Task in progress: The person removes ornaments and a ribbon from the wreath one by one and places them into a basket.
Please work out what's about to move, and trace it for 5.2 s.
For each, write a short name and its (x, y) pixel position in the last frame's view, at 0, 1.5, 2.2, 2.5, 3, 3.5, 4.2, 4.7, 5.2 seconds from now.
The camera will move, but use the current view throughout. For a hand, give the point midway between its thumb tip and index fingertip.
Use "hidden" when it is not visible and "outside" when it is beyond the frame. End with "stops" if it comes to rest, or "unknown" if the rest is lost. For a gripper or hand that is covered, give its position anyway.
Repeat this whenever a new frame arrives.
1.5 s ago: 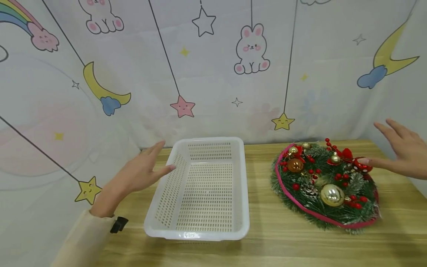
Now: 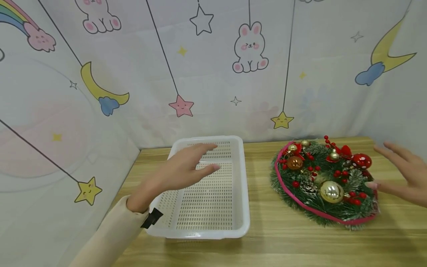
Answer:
left hand: (214, 156) (256, 160) (274, 160) (282, 161) (294, 168) (307, 166) (320, 168) (328, 180) (333, 188)
right hand: (364, 160) (347, 187) (339, 192) stops

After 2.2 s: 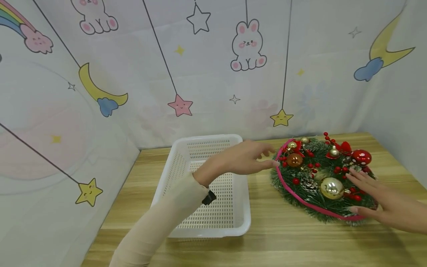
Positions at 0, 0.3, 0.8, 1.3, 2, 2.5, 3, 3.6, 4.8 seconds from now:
left hand: (274, 158) (282, 159) (294, 165) (307, 163) (320, 165) (328, 177) (334, 184) (336, 189) (333, 182)

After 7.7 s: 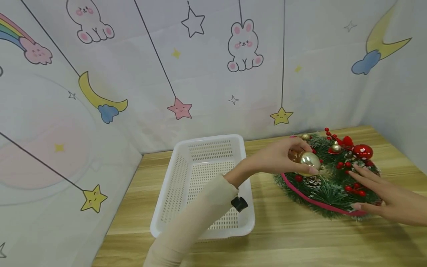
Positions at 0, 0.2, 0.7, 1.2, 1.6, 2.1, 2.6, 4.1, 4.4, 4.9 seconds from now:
large gold ball ornament: (309, 163) (306, 162) (278, 152) (252, 144) (236, 144) (226, 146) (227, 154) (226, 162) stops
left hand: (307, 163) (304, 162) (277, 151) (250, 143) (234, 142) (224, 145) (225, 152) (225, 160) (224, 157) (227, 144)

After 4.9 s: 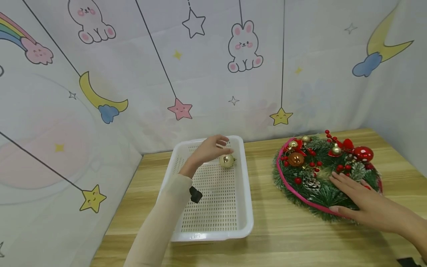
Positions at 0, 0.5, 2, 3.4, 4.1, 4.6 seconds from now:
copper-orange ball ornament: (296, 159) (296, 159) (296, 159) (299, 157) (303, 153) (302, 148)
left hand: (227, 145) (247, 141) (292, 148) (298, 162) (303, 153) (301, 149)

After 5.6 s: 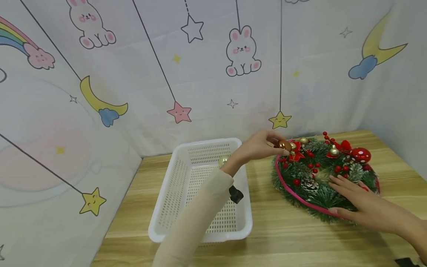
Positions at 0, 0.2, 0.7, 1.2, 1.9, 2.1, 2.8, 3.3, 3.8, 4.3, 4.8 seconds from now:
copper-orange ball ornament: (284, 147) (279, 149) (256, 147) (231, 150) (210, 158) (209, 161) (209, 166) (213, 171) stops
left hand: (283, 149) (278, 150) (256, 148) (231, 150) (210, 159) (209, 160) (206, 165) (207, 159) (217, 148) (234, 141) (250, 134)

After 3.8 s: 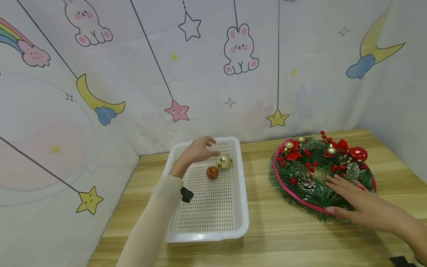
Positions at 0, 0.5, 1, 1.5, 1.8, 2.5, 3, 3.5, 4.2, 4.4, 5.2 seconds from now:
small gold ball ornament: (289, 146) (289, 146) (289, 146) (289, 146) (289, 146) (289, 146) (289, 146) (288, 146) (292, 151) (287, 154) (276, 147)
left hand: (215, 147) (232, 140) (247, 133) (265, 131) (274, 133) (286, 139) (286, 145) (286, 146) (289, 151) (282, 155) (274, 146)

